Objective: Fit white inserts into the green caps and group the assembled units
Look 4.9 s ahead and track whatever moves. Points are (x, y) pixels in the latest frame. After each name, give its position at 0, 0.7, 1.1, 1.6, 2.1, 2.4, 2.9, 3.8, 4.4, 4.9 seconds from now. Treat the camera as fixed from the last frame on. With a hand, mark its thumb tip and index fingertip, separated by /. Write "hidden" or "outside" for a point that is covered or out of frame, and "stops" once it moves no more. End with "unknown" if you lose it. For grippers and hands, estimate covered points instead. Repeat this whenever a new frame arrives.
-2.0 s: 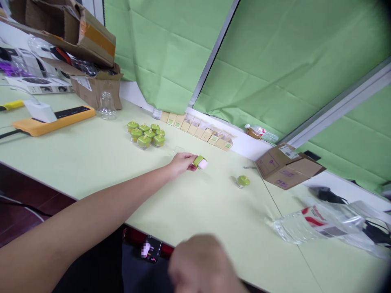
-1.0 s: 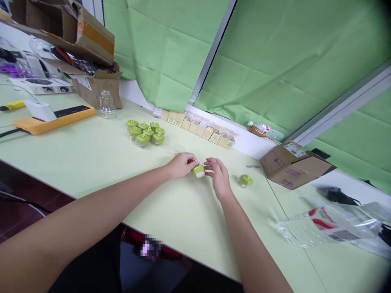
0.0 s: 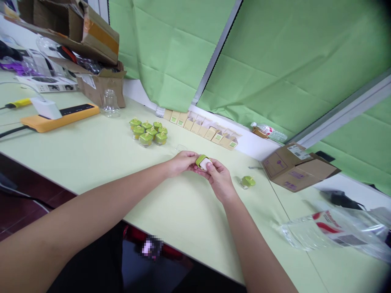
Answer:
green cap: (201, 160) (201, 159) (201, 158) (202, 161) (201, 171) (205, 173) (209, 165) (199, 170) (200, 171) (216, 163)
white insert: (205, 164) (206, 160) (206, 161) (206, 163) (204, 176) (206, 179) hidden hidden hidden hidden
small clear plastic cup: (181, 149) (181, 149) (181, 149) (181, 149) (181, 149) (185, 155) (192, 163) (196, 173) (201, 176) (214, 168)
left hand: (206, 159)/(204, 162) (206, 160)/(205, 161) (205, 158)/(204, 160) (205, 161)/(204, 163) (204, 164)/(201, 168) (199, 157)/(200, 155) (195, 170)/(199, 159) (201, 180)/(200, 170) (204, 175)/(203, 169) (202, 167)/(201, 160)
right hand: (208, 162)/(205, 160) (212, 161)/(208, 162) (215, 158)/(206, 161) (212, 160)/(204, 162) (203, 163)/(201, 165) (204, 164)/(204, 167) (213, 160)/(211, 160) (201, 165)/(199, 165) (202, 166)/(200, 166) (223, 159)/(221, 161)

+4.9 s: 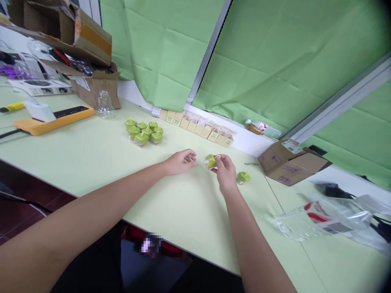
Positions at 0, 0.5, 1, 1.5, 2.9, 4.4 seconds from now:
green cap: (210, 160) (231, 169) (234, 170) (238, 171) stops
small clear plastic cup: (208, 164) (218, 168) (227, 172) (236, 175) stops
green cap: (156, 137) (156, 137) (172, 147) (190, 158) (202, 166) (193, 158)
small clear plastic cup: (156, 142) (156, 142) (171, 152) (188, 163) (179, 151) (179, 151)
left hand: (198, 164)/(196, 158) (192, 165)/(196, 159) (165, 143)/(166, 138) (193, 162)/(196, 154) (195, 170)/(208, 163) (196, 166)/(199, 155)
right hand: (217, 156)/(215, 158) (237, 167)/(234, 167) (235, 163)/(235, 158) (196, 164)/(195, 161) (199, 162)/(196, 165) (206, 161)/(209, 163)

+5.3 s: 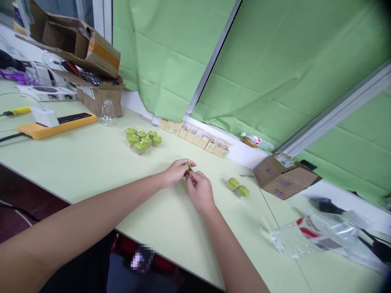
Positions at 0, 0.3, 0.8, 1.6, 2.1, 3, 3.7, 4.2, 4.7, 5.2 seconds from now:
left hand: (189, 170)/(196, 166) (192, 166)/(197, 165) (197, 165)/(200, 169) (195, 162)/(198, 170) (188, 158)/(191, 165) (190, 159)/(193, 167) (190, 159)/(193, 168) (191, 160)/(193, 169) (191, 160)/(194, 170) (192, 161)/(190, 172)
right hand: (189, 176)/(184, 174) (191, 174)/(186, 169) (193, 175)/(190, 176) (192, 176)/(190, 177) (201, 169)/(201, 170) (203, 167)/(201, 169) (202, 167)/(201, 169) (200, 168)/(200, 167) (197, 169)/(198, 169) (192, 171)/(197, 171)

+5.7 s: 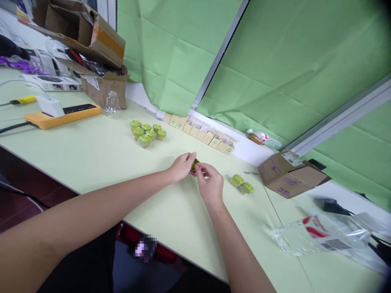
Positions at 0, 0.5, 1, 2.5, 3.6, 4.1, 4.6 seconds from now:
green cap: (195, 165) (201, 163) (203, 163) (200, 167) (201, 167) (203, 164) (199, 166)
left hand: (199, 152)/(197, 163) (208, 163)/(205, 164) (208, 166)/(201, 163) (196, 165)/(196, 166) (201, 166)/(198, 167) (204, 163)/(205, 165) (202, 162)/(199, 165)
right hand: (199, 167)/(195, 166) (204, 165)/(201, 164) (203, 164)/(204, 162) (201, 167)/(200, 163) (200, 167)/(201, 165) (202, 164)/(206, 159) (212, 163)/(207, 161)

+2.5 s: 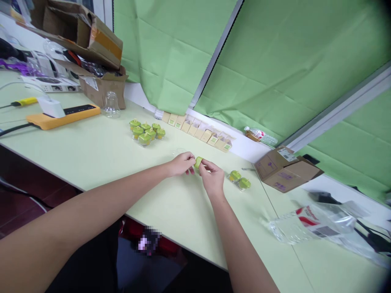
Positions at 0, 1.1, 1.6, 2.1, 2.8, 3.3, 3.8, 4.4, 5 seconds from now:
green cap: (199, 164) (200, 163) (201, 161) (198, 162) (196, 160) stops
white insert: hidden hidden hidden (200, 171) (202, 171) (202, 164) (201, 163) stops
left hand: (195, 162)/(195, 162) (200, 163)/(197, 164) (202, 159)/(203, 161) (200, 158)/(198, 162) (196, 156)/(195, 159) stops
right hand: (199, 163)/(198, 160) (198, 163)/(200, 161) (201, 160)/(204, 156) (210, 159)/(205, 158) (198, 172)/(197, 170) (199, 166)/(203, 160) (200, 166)/(203, 160) (197, 166)/(201, 159) (196, 164)/(201, 157)

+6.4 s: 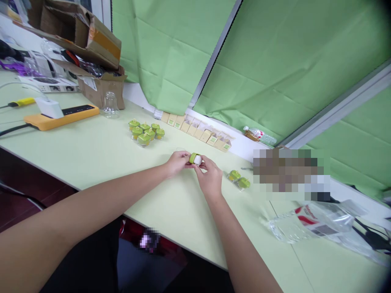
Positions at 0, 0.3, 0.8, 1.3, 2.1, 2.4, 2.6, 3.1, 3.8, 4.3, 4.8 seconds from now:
green cap: (193, 158) (193, 157) (194, 157) (197, 175) (203, 168) (203, 163) (204, 164) (197, 166) (199, 170) (225, 173) (229, 174)
white insert: (197, 160) (197, 158) (198, 159) (200, 179) hidden hidden hidden hidden hidden hidden hidden
small clear plastic cup: hidden hidden hidden (179, 153) (185, 160) (194, 171) (195, 173) (194, 173) (198, 174) hidden hidden
left hand: (195, 156)/(194, 159) (195, 155)/(193, 158) (198, 158)/(197, 157) (199, 168)/(196, 173) (188, 166)/(189, 155) (197, 181)/(197, 171) (196, 186)/(200, 167) (196, 182)/(195, 171) (196, 176)/(198, 166) (188, 160)/(190, 156) (170, 142)/(167, 134)
right hand: (196, 165)/(198, 156) (194, 164)/(198, 155) (203, 162)/(201, 158) (199, 164)/(194, 166) (204, 162)/(203, 163) (206, 159)/(205, 159) (207, 159)/(206, 160) (200, 163)/(198, 162) (202, 166)/(199, 165) (230, 172)/(224, 164) (208, 166)/(203, 161)

